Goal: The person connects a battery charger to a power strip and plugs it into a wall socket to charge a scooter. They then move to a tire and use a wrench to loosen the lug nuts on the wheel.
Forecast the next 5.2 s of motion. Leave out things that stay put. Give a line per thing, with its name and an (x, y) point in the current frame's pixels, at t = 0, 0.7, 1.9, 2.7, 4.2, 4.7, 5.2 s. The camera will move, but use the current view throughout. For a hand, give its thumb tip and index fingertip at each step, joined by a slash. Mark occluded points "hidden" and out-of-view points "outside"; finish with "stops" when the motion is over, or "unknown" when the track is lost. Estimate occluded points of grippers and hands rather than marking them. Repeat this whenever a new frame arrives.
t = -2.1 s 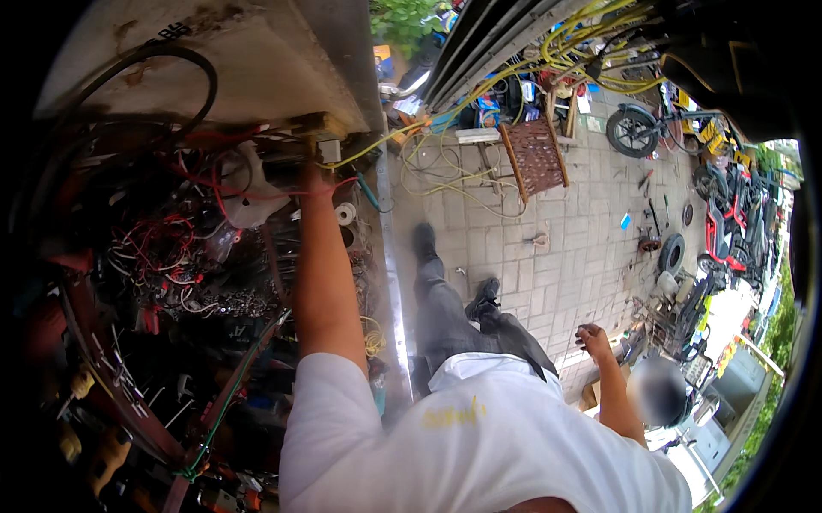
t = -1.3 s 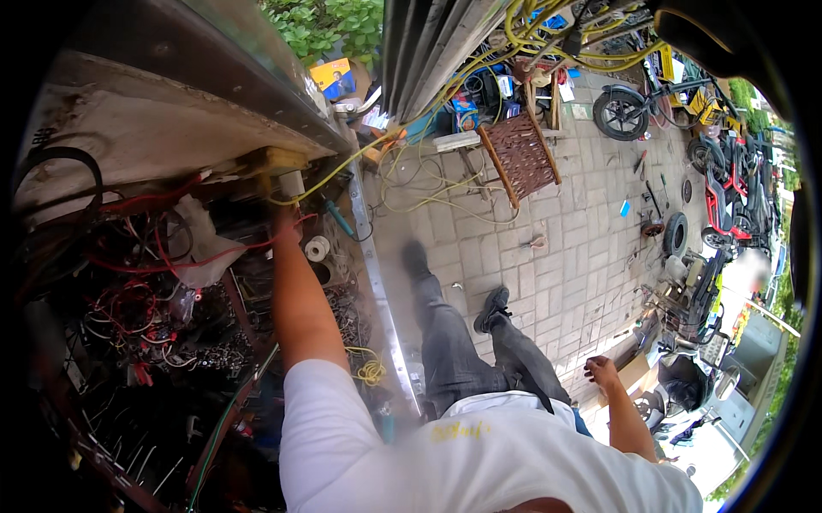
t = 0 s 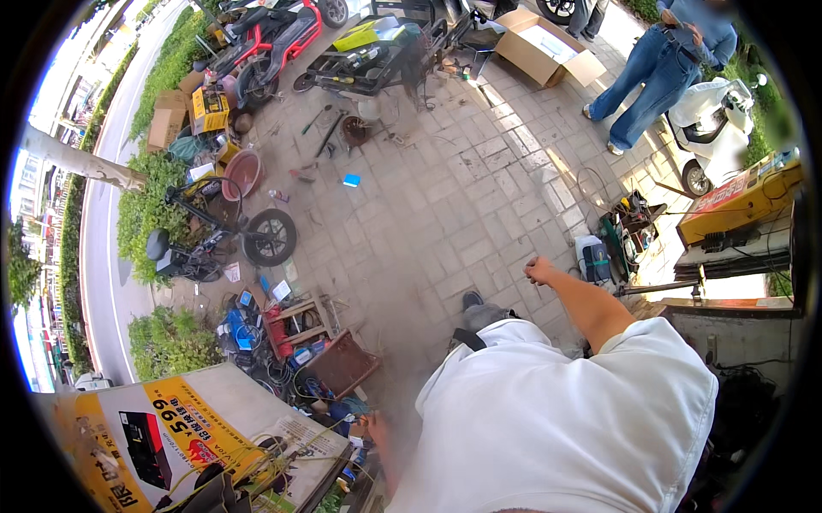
left hand: (377, 410)/(379, 408) (329, 286)/(333, 292) (246, 208)/(251, 215) (227, 167)/(230, 173) outside outside outside
right hand: (523, 270)/(524, 271) (510, 240)/(512, 245) (346, 104)/(352, 111) (360, 141)/(364, 150) outside outside outside

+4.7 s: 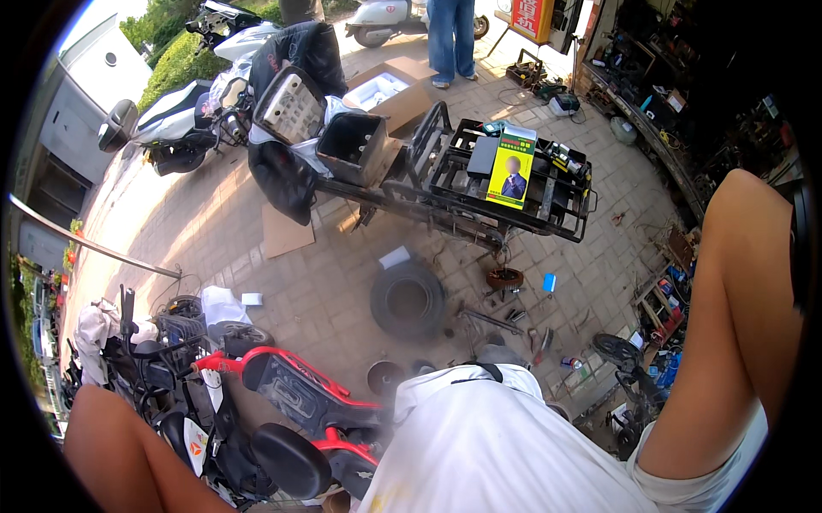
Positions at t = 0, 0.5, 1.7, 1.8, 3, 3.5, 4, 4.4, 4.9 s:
black tire with rusty hub: (407, 301) (407, 301) (397, 303) (399, 303) (368, 296) (350, 317) (350, 311) (370, 293) (378, 294)
wire brush with red handle: (545, 344) (545, 344) (545, 344) (545, 344) (566, 332) (540, 303) (516, 287) (498, 289) (419, 296)
left hand: outside (310, 220)/(311, 210) (372, 324)/(379, 324) (374, 323)/(380, 322) (371, 291)/(354, 290) (350, 317)/(333, 320) (349, 304)/(332, 306) (371, 292)/(352, 291) (380, 293)/(359, 292)
right hand: outside (523, 201)/(519, 193) (540, 363)/(541, 366) (543, 365)/(543, 368) (562, 345)/(563, 347) (545, 319)/(549, 316) (524, 304)/(528, 299) (508, 302)/(511, 300) (434, 299)/(434, 299)

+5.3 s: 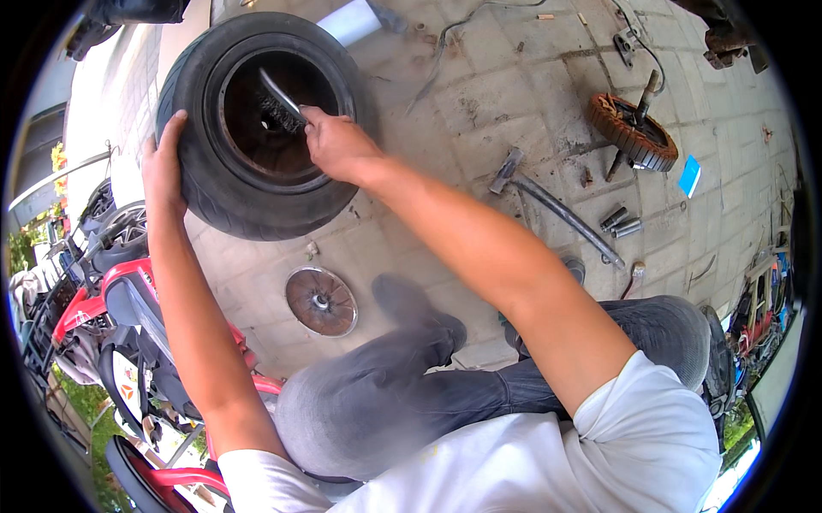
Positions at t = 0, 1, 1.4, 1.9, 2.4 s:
black tire with rusty hub: (262, 126) (270, 113) (268, 110) (275, 102) (274, 109)
wire brush with red handle: (285, 103) (296, 110) (298, 93) (296, 78) (301, 75)
left hand: (179, 114)/(178, 126) (192, 82)/(178, 104) (189, 79)/(174, 97) (203, 59)/(176, 83) (199, 73)/(171, 94)
right hand: (316, 133)/(313, 123) (328, 135)/(318, 132) (329, 120)/(313, 116) (318, 99)/(308, 94) (333, 99)/(323, 87)

